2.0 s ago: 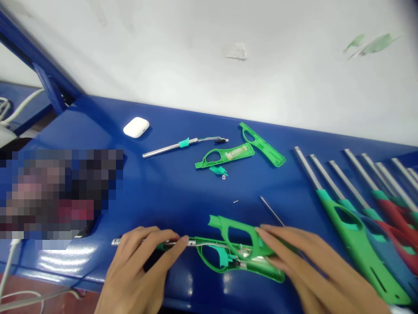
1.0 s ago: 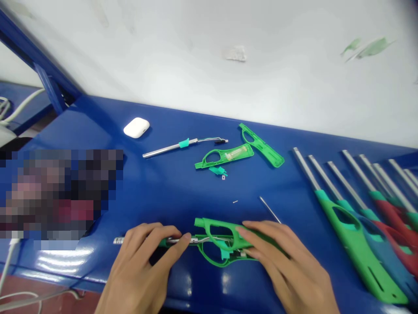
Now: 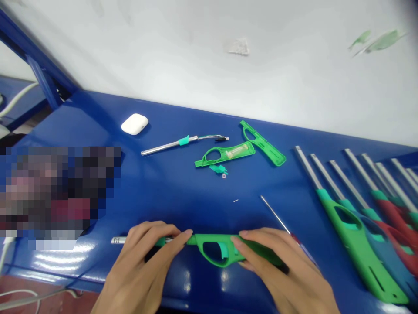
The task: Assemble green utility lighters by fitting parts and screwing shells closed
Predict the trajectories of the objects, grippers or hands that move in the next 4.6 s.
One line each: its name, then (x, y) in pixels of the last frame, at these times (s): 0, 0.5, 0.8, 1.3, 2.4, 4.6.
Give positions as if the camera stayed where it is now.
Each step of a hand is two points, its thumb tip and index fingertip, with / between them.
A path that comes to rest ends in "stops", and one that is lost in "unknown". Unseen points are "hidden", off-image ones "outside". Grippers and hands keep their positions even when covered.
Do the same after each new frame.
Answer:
green utility lighter: (214, 245) (217, 245) (216, 244) (217, 243) (224, 253) (217, 245)
left hand: (167, 249)/(188, 234) (179, 247)/(197, 234) (175, 242)/(196, 233) (164, 243)/(197, 228) (193, 243)/(211, 236) (164, 241)/(194, 226)
right hand: (250, 300)/(235, 244) (262, 259)/(231, 240) (259, 259)/(230, 241) (253, 252)/(231, 235) (256, 265)/(239, 246) (258, 255)/(251, 245)

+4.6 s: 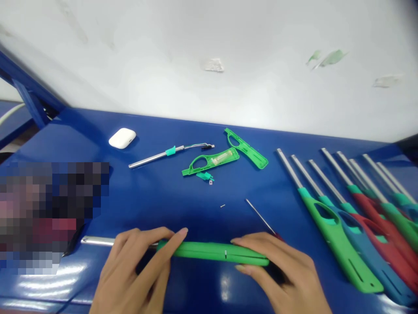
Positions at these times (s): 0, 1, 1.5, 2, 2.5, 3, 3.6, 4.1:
green utility lighter: (202, 251) (203, 255) (197, 256) (202, 254) (207, 244) (204, 241) (205, 242) (201, 242)
left hand: (152, 253)/(180, 235) (169, 257)/(188, 236) (171, 257)/(186, 236) (173, 250)/(188, 232) (190, 247)/(190, 227) (194, 239)/(184, 224) (192, 238)/(184, 224) (190, 239)/(181, 223)

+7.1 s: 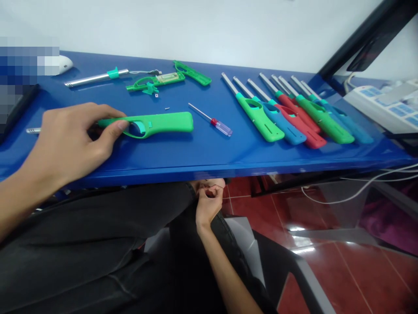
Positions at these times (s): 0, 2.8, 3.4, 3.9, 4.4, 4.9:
green utility lighter: (145, 125) (133, 127) (136, 132) (143, 130) (141, 134) (136, 131)
left hand: (124, 120)/(124, 122) (105, 140)/(125, 126) unknown
right hand: (205, 183)/(212, 180) (159, 120)/(154, 121) (164, 118)/(170, 130) (157, 127)/(162, 121) (154, 138)/(152, 130) (184, 114)/(184, 108)

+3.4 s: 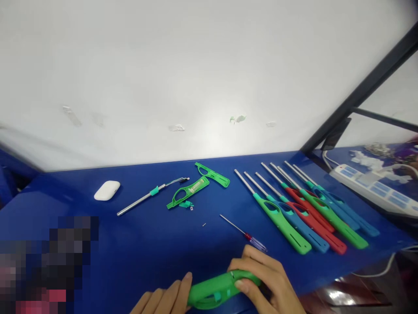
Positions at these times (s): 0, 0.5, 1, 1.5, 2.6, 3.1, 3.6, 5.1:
green utility lighter: (210, 291) (209, 276) (208, 283) (195, 268) (194, 259) (194, 285) (199, 279) (184, 259)
tiny screw: (204, 224) (204, 224) (204, 224) (204, 224) (204, 224) (204, 224) (207, 218) (208, 242)
right hand: (237, 283)/(229, 271) (222, 276)/(220, 260) (220, 287)/(213, 270) (238, 253)/(234, 241) (249, 234)/(250, 223) (207, 225)/(201, 223) (211, 210)/(208, 220) (218, 244)/(205, 244)

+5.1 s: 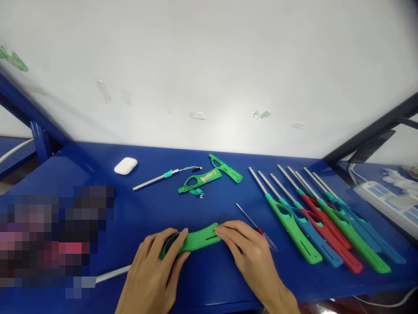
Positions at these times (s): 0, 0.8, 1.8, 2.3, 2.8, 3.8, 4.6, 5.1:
small screwdriver with red and purple handle: (257, 228) (257, 228) (258, 233) (258, 227) (242, 215) (243, 208) (233, 227) (235, 223)
right hand: (225, 233)/(212, 231) (223, 241)/(211, 234) (270, 242)/(268, 236) (270, 219)/(258, 223) (248, 209)/(239, 212) (251, 197)/(244, 200) (229, 224)/(219, 230) (224, 221)/(228, 222)

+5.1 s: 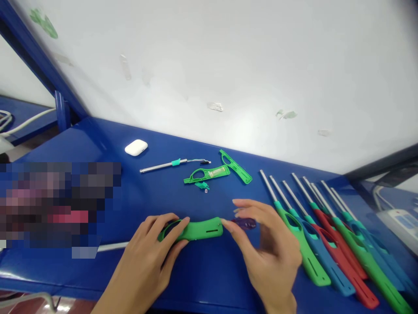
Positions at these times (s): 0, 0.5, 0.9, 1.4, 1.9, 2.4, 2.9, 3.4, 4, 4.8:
small screwdriver with red and purple handle: (242, 223) (234, 220) (236, 219) (236, 218) (239, 219) (240, 223) (239, 215) (238, 217) (234, 218) (234, 222)
right hand: (229, 219)/(234, 220) (246, 219)/(232, 209) (244, 216)/(232, 213) (246, 212)/(237, 216) (253, 215)/(234, 203) (253, 219)/(244, 220) (245, 207)/(240, 202) (238, 212)/(233, 198) (242, 214)/(232, 201) (236, 217)/(222, 208)

